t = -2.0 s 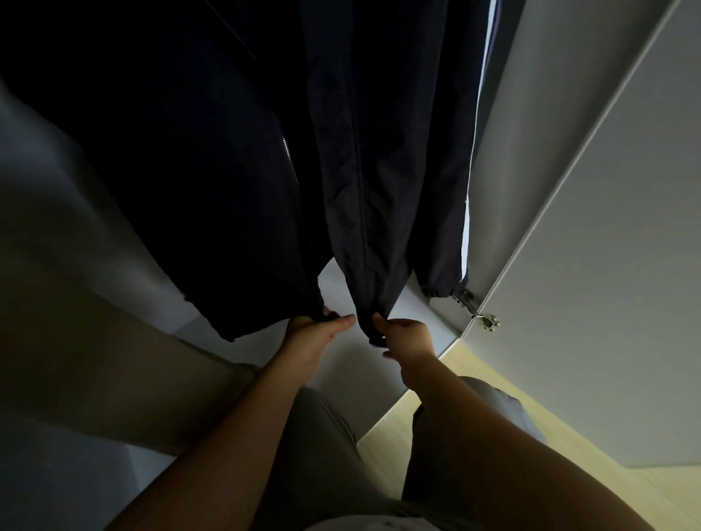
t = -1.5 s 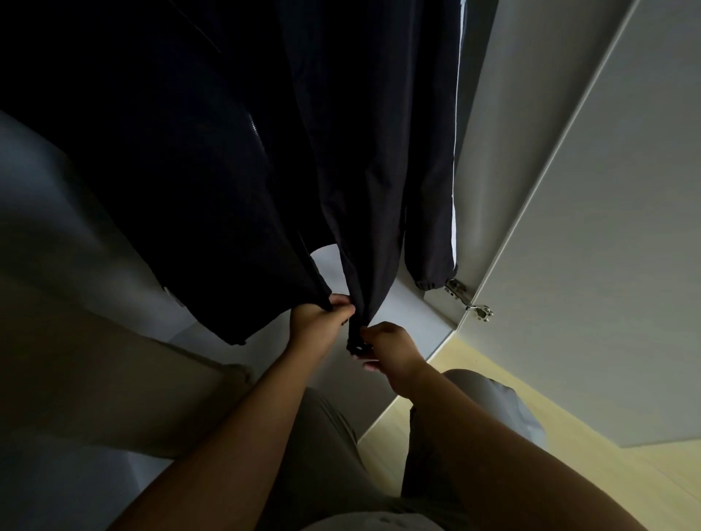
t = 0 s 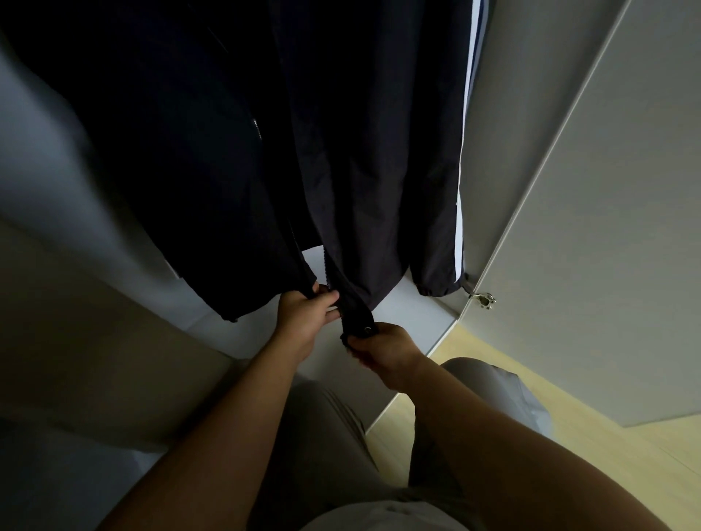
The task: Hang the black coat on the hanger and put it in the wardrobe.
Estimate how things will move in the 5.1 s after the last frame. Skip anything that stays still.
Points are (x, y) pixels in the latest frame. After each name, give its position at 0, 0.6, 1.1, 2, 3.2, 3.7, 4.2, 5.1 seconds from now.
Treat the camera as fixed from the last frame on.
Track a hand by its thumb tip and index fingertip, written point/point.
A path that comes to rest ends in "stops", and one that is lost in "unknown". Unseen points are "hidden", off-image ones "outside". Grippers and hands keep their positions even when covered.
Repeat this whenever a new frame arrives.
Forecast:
left hand: (335, 296)/(325, 293) (325, 295)/(320, 292) (337, 305)/(332, 300) (340, 302)/(325, 311) (339, 306)/(336, 309) (325, 307)/(314, 294) (325, 296)/(313, 282) (322, 280)/(319, 284)
right hand: (351, 343)/(353, 335) (346, 328)/(346, 317) (343, 318)/(349, 311) (344, 316)/(350, 306) (350, 301)/(343, 293) (333, 293)/(333, 286) (341, 271)/(347, 267) (320, 255)/(326, 253)

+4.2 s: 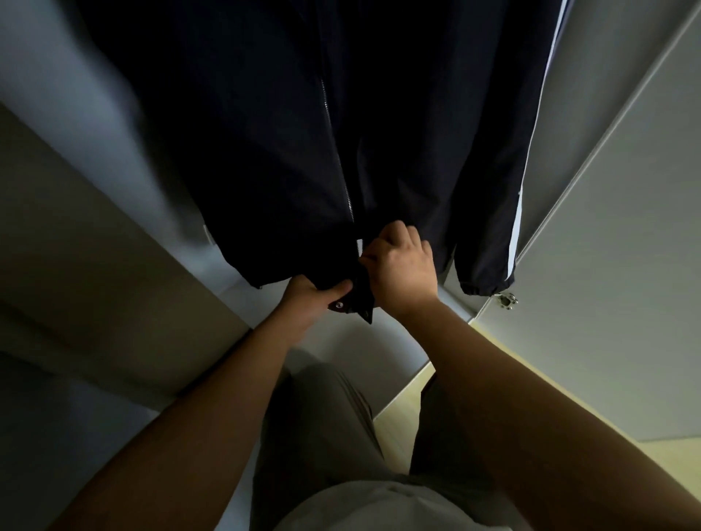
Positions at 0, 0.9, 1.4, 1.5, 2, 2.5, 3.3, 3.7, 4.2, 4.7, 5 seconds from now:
black coat with white stripes: (334, 115) (330, 92) (328, 89) (328, 85) (322, 81) (320, 64) (324, 44) (325, 15) outside outside outside
left hand: (349, 281)/(337, 267) (348, 265)/(344, 270) (348, 237)/(343, 240) (345, 241)/(341, 246) (344, 211)/(338, 218) (338, 203)/(335, 212) (342, 136)/(332, 139) (341, 108)/(326, 108) (327, 66)/(317, 77) (317, 33)/(308, 44) (319, 11)/(306, 26)
right hand: (368, 258)/(375, 255) (349, 240)/(355, 238) (354, 212)/(359, 212) (352, 208)/(356, 208) (353, 180)/(359, 182) (353, 141)/(360, 148) (352, 97)/(359, 105) (346, 53)/(353, 64) outside/(342, 4) outside outside

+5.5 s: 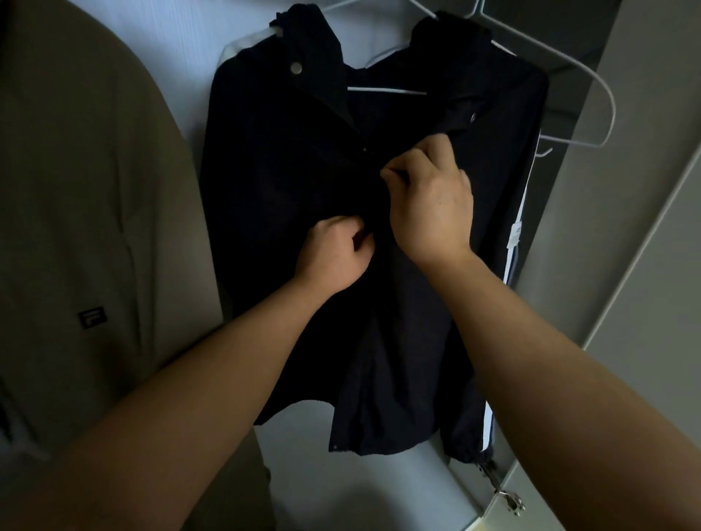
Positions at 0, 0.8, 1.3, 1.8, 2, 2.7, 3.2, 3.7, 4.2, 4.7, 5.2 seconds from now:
left hand: (369, 234)/(360, 242) (377, 179)/(367, 191) (381, 154)/(370, 166) (385, 124)/(361, 140) (383, 118)/(368, 142) (371, 53)/(375, 41) (374, 51)/(362, 53) (360, 59)/(368, 53) (365, 59)/(369, 48) (359, 73)/(366, 44) (373, 40)/(358, 10)
right hand: (391, 168)/(393, 171) (394, 141)/(397, 145) (399, 105)/(401, 112) (403, 66)/(406, 73) (414, 22)/(421, 27) (405, 80)/(404, 51) (398, 52)/(381, 44) (379, 49)/(377, 43) (373, 47)/(375, 45) (387, 63)/(412, 36) (342, 156)/(397, 147)

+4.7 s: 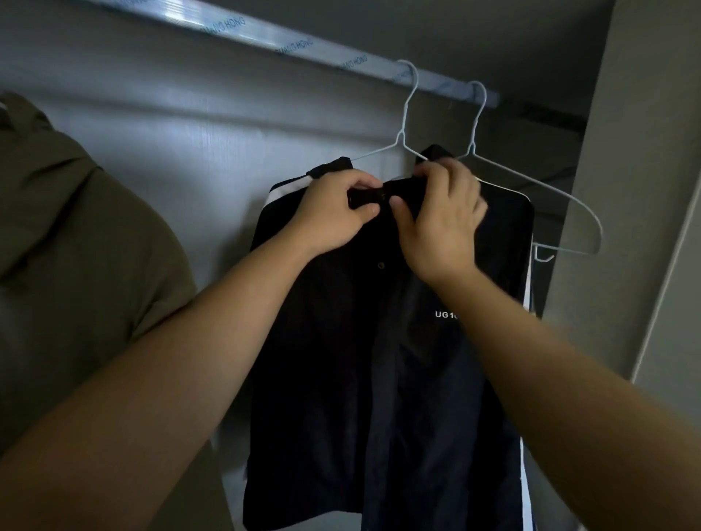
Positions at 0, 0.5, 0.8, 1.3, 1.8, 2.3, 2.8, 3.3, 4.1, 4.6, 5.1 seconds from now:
black coat with white stripes: (386, 348) (377, 343) (369, 341) (372, 349) (380, 352) (378, 349) (376, 352) (388, 342) (380, 340) (383, 358) (383, 370)
left hand: (374, 205)/(379, 184) (385, 184)/(374, 164) (386, 178)/(373, 161) (381, 259)/(373, 262) (379, 266)/(372, 265) (391, 256)/(384, 269) (371, 256)/(362, 272) (355, 308)/(360, 321) (354, 494)/(354, 491) (360, 514)/(354, 508) (354, 498)/(351, 507)
right hand: (397, 201)/(416, 181) (358, 265)/(406, 257) (376, 260)/(400, 252) (387, 270)/(391, 263) (393, 275)/(396, 270) (385, 286)/(384, 270) (389, 291)/(384, 280) (380, 386)/(405, 378) outside outside outside

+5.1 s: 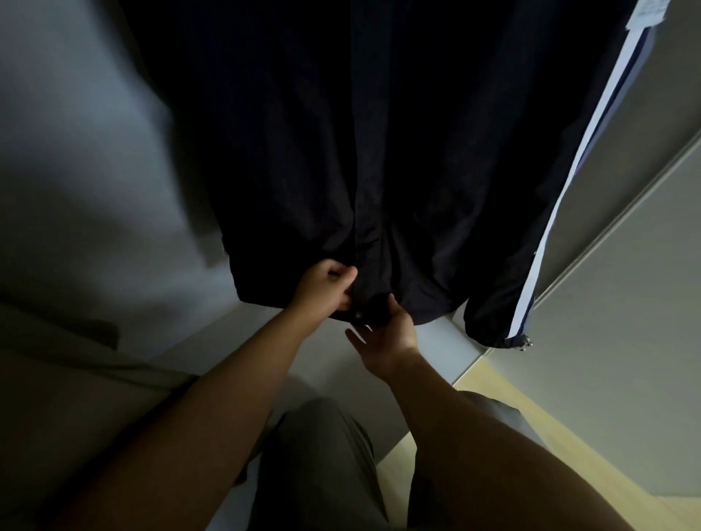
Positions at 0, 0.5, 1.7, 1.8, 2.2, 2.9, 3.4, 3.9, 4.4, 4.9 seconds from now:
black coat with white stripes: (370, 126) (363, 126) (363, 102) (361, 100) (370, 42) (400, 6) (369, 11) (363, 2) outside outside
left hand: (351, 269)/(350, 276) (338, 295)/(336, 295) (333, 304)/(324, 313) (329, 306)/(322, 318) (346, 206)/(343, 201) unknown
right hand: (384, 294)/(363, 297) (358, 306)/(351, 299) (354, 307)/(351, 353) (354, 306)/(358, 352) (395, 168)/(393, 178) outside outside outside outside outside

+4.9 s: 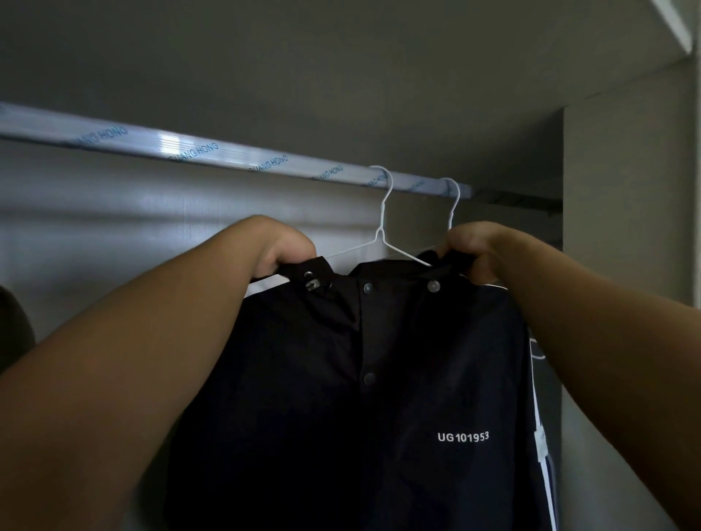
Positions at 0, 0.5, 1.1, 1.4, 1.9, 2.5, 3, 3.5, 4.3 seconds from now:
black coat with white stripes: (367, 416) (360, 410) (368, 402) (366, 401) (356, 399) (346, 404) (352, 433) (339, 425) (357, 416)
left hand: (306, 290)/(308, 303) (297, 255)/(302, 260) (304, 271)/(323, 222) (306, 249)/(314, 246) (298, 253)/(301, 253) (285, 242)/(285, 250) (242, 288)/(244, 280) (233, 259)/(242, 267) (245, 266)/(252, 280)
right hand: (445, 263)/(437, 258) (427, 263)/(424, 262) (417, 238)/(431, 209) (407, 235)/(401, 237) (406, 254)/(410, 259) (413, 242)/(420, 252) (436, 257)/(434, 274) (447, 262)/(439, 293) (447, 263)/(438, 287)

